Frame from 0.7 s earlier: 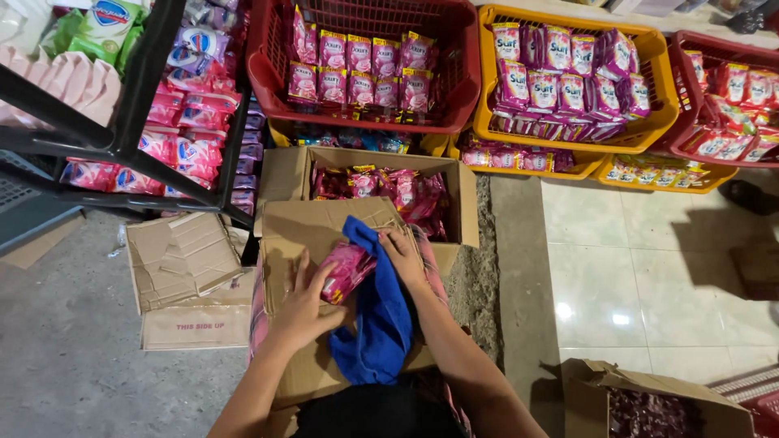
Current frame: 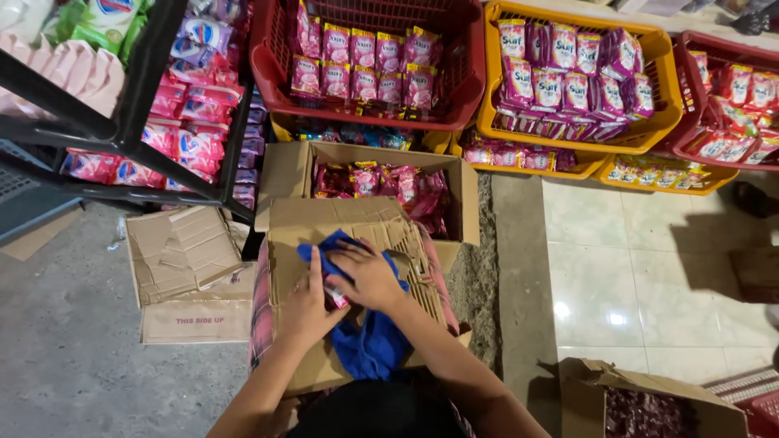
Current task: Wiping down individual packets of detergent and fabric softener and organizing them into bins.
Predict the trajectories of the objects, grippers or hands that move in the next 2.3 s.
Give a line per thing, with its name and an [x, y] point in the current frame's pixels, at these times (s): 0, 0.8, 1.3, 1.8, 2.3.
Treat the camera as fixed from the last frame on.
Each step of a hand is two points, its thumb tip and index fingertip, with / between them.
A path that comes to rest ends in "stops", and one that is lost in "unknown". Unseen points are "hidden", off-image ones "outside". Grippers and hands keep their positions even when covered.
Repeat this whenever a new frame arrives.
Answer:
pink detergent packet: [336, 292] [337, 286] [335, 284] [337, 275] [334, 271]
right hand: [332, 278]/[331, 253] [347, 276]/[345, 270] [350, 262]/[350, 254] [336, 282]/[334, 275] [343, 258]/[344, 253]

